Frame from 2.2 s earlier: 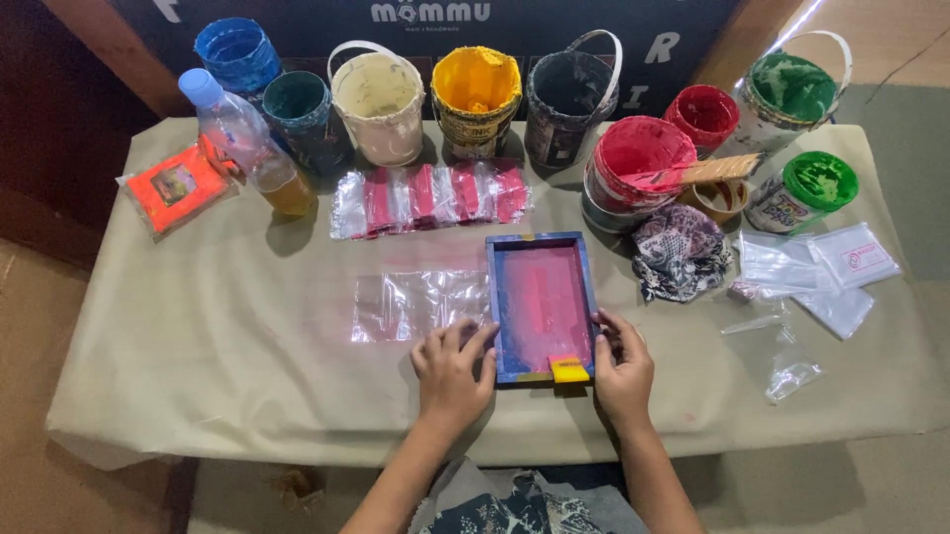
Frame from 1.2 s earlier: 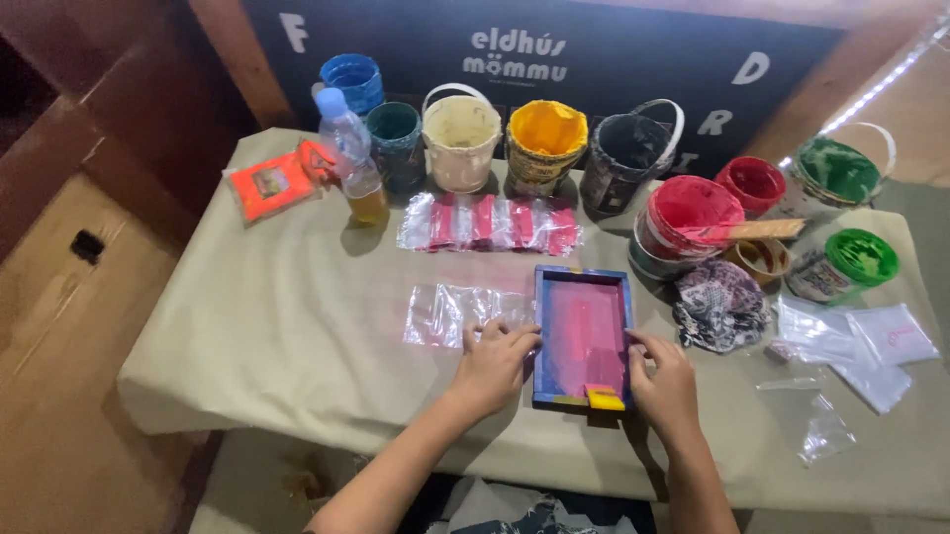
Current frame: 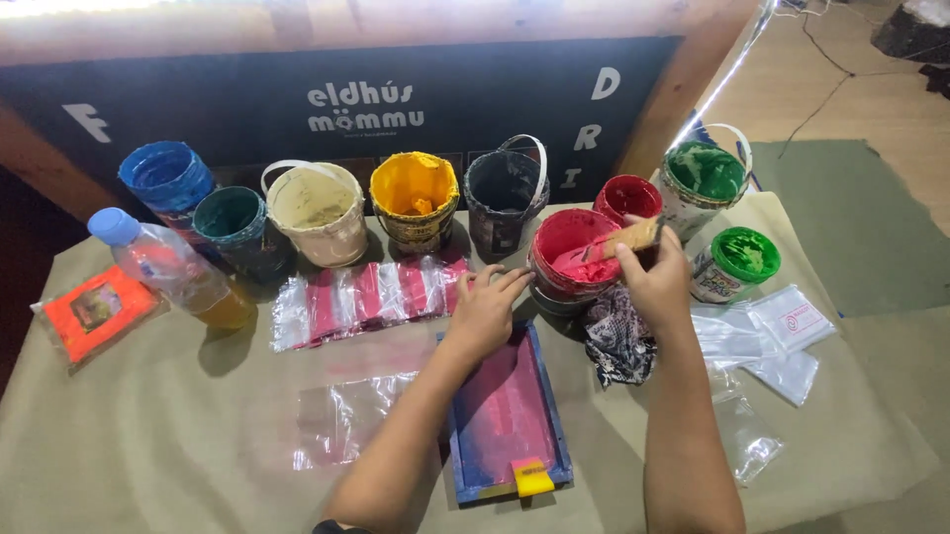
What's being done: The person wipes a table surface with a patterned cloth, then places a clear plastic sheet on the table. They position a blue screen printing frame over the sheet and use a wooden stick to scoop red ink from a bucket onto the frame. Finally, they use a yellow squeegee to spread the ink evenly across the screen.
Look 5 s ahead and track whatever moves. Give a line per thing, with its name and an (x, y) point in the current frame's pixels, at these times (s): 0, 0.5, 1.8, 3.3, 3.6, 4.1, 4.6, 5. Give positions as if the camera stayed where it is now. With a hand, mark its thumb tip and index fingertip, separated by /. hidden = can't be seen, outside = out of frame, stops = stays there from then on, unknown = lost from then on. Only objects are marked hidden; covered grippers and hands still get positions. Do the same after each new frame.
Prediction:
ink-stained wooden stick: (620, 242) (619, 234) (645, 248) (658, 240) (654, 241) stops
left hand: (502, 304)/(532, 279) (504, 300)/(527, 281) (495, 305)/(527, 278) (480, 301)/(511, 271) (478, 299)/(510, 272) (477, 309)/(510, 283) (475, 314)/(505, 296) (463, 310)/(470, 296)
right hand: (612, 245)/(625, 228) (629, 226)/(619, 222) (710, 229)/(695, 220) (738, 236)/(718, 229) (731, 235)/(711, 227) (730, 236)/(709, 227) (729, 233)/(709, 224) (733, 228)/(711, 218)

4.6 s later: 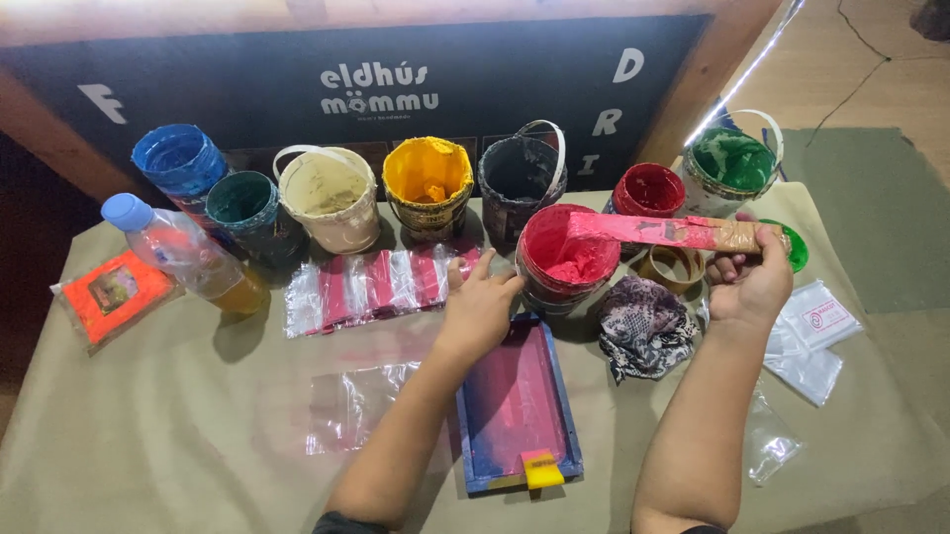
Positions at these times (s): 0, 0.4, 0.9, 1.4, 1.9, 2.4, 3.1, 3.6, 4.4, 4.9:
ink-stained wooden stick: (675, 231) (674, 231) (589, 290) (590, 287) (573, 293) (572, 296) (610, 295) (579, 296) (580, 292) (571, 294)
left hand: (490, 306)/(521, 288) (478, 302)/(485, 287) (459, 325)/(464, 315) (458, 333)/(461, 320) (456, 335)/(463, 321) (454, 335)/(461, 323) (442, 330)/(459, 322) (448, 333)/(463, 322) stops
right hand: (760, 228)/(738, 218) (765, 224)/(742, 212) (630, 241)/(619, 238) (644, 239)/(632, 239) (613, 251)/(599, 243) (606, 255)/(597, 250) (662, 255)/(643, 250) (614, 261)/(600, 255) (625, 254)/(610, 242) (608, 261)/(595, 248)

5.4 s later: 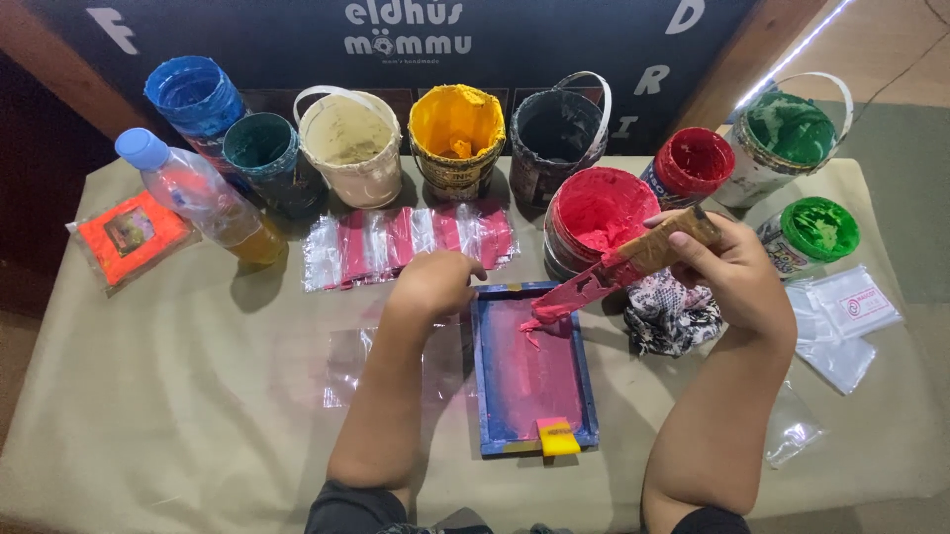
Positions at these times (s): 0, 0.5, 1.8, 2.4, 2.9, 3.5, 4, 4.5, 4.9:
ink-stained wooden stick: (623, 266) (650, 262) (688, 204) (680, 204) (695, 195) (702, 189) (702, 176) (689, 176) (689, 176)
left hand: (471, 292)/(482, 280) (473, 290)/(483, 281) (487, 273)/(507, 261) (514, 280)/(547, 258) (514, 279)/(541, 253) (509, 269)/(533, 246) (512, 261)/(536, 238) (517, 263)/(534, 232) (464, 230)/(485, 206)
right hand: (669, 232)/(651, 228) (718, 228)/(696, 220) (751, 187)/(742, 187) (697, 184)/(714, 180) (723, 183)/(736, 173) (733, 183)/(751, 170) (751, 182)/(740, 179) (788, 191)/(782, 176) (835, 206)/(829, 182)

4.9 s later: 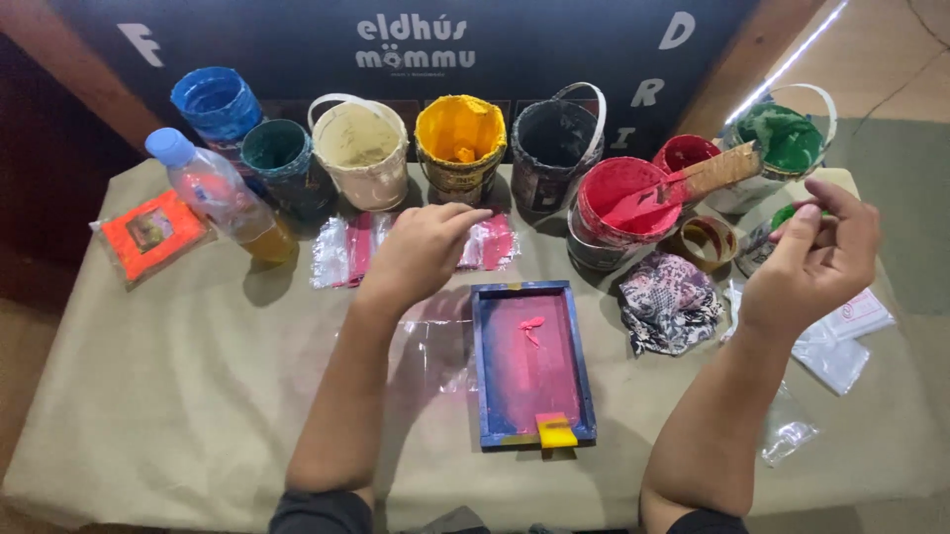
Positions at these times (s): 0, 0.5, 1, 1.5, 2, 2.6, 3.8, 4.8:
small yellow squeegee: (555, 432) (555, 432) (552, 432) (547, 383) (537, 303) (536, 353) (526, 359) (518, 337)
left hand: (469, 232)/(490, 210) (475, 357)/(473, 292) (477, 369)/(475, 302) (484, 388)/(474, 307) stops
right hand: (816, 205)/(809, 183) (677, 258)/(662, 246) (545, 456)/(542, 420) (551, 394)/(547, 382) (539, 309)/(534, 302) (550, 360)/(533, 349) (533, 368)/(523, 358) (531, 337)/(508, 331)

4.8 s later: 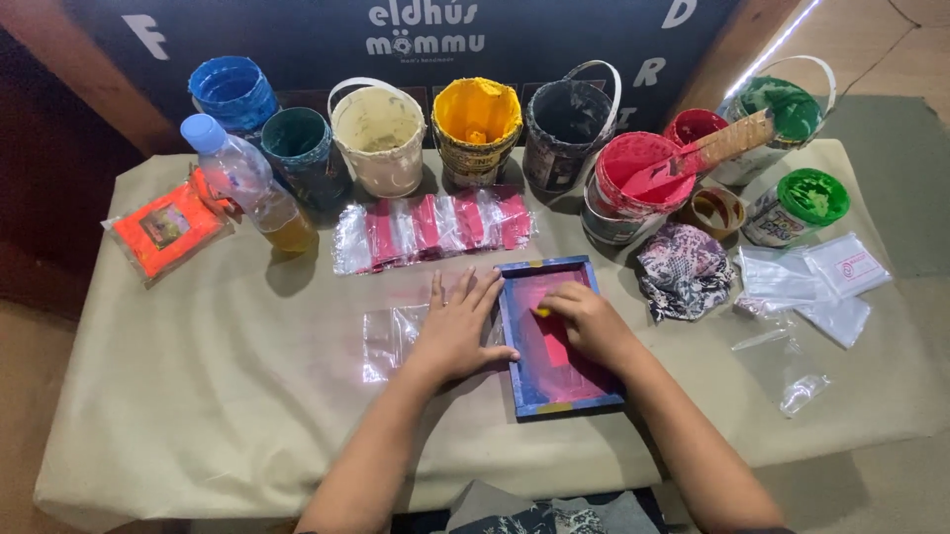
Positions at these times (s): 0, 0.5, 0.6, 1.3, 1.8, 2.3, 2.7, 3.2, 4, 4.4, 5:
small yellow squeegee: (543, 311) (556, 371) (558, 380) (557, 279) (565, 352) (576, 375) (568, 272) (578, 331) (551, 358) (548, 299) (570, 342)
right hand: (558, 309)/(536, 305) (574, 371)/(555, 363) (570, 383)/(553, 369) (564, 280)/(554, 277) (582, 354)/(563, 345) (595, 382)/(573, 373) (580, 276)/(569, 270) (594, 339)/(578, 327) (548, 367)/(546, 363) (558, 304)/(550, 297) (586, 349)/(573, 343)

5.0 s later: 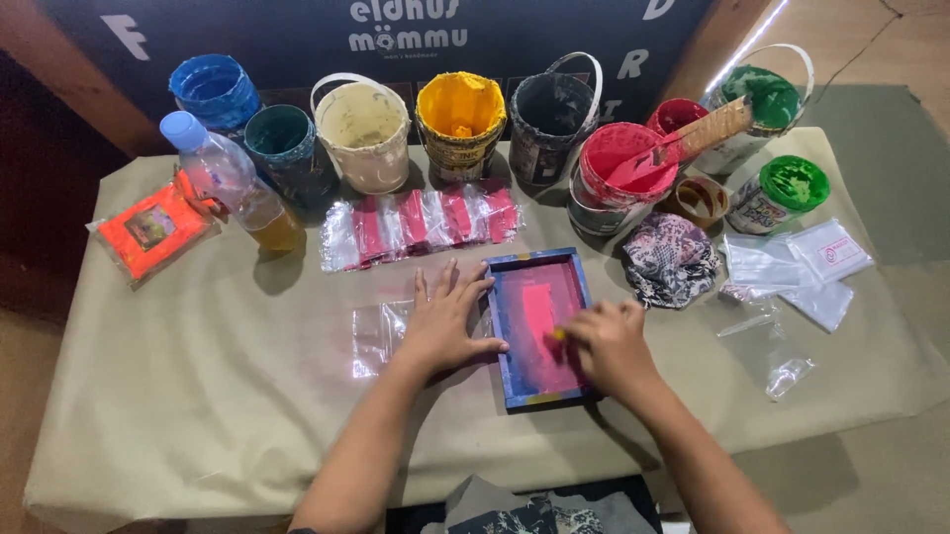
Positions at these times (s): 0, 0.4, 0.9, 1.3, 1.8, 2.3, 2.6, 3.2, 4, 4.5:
small yellow squeegee: (558, 335) (549, 281) (566, 372) (549, 295) (545, 330) (555, 339) (528, 273) (543, 383) (552, 277) (543, 330)
left hand: (511, 350)/(492, 283) (513, 349)/(492, 283) (515, 348)/(492, 282) (514, 352)/(493, 285) (514, 349)/(493, 284) (515, 347)/(494, 287) (513, 347)/(494, 285) (512, 346)/(493, 275) (521, 399)/(500, 330) (522, 392)/(500, 329)
right hand: (573, 342)/(561, 336) (560, 282)/(546, 277) (586, 377)/(569, 366) (557, 302)/(550, 289) (559, 332)/(544, 325) (569, 344)/(557, 342) (536, 279)/(526, 270) (552, 388)/(541, 377) (560, 283)/(549, 279) (555, 335)/(541, 327)

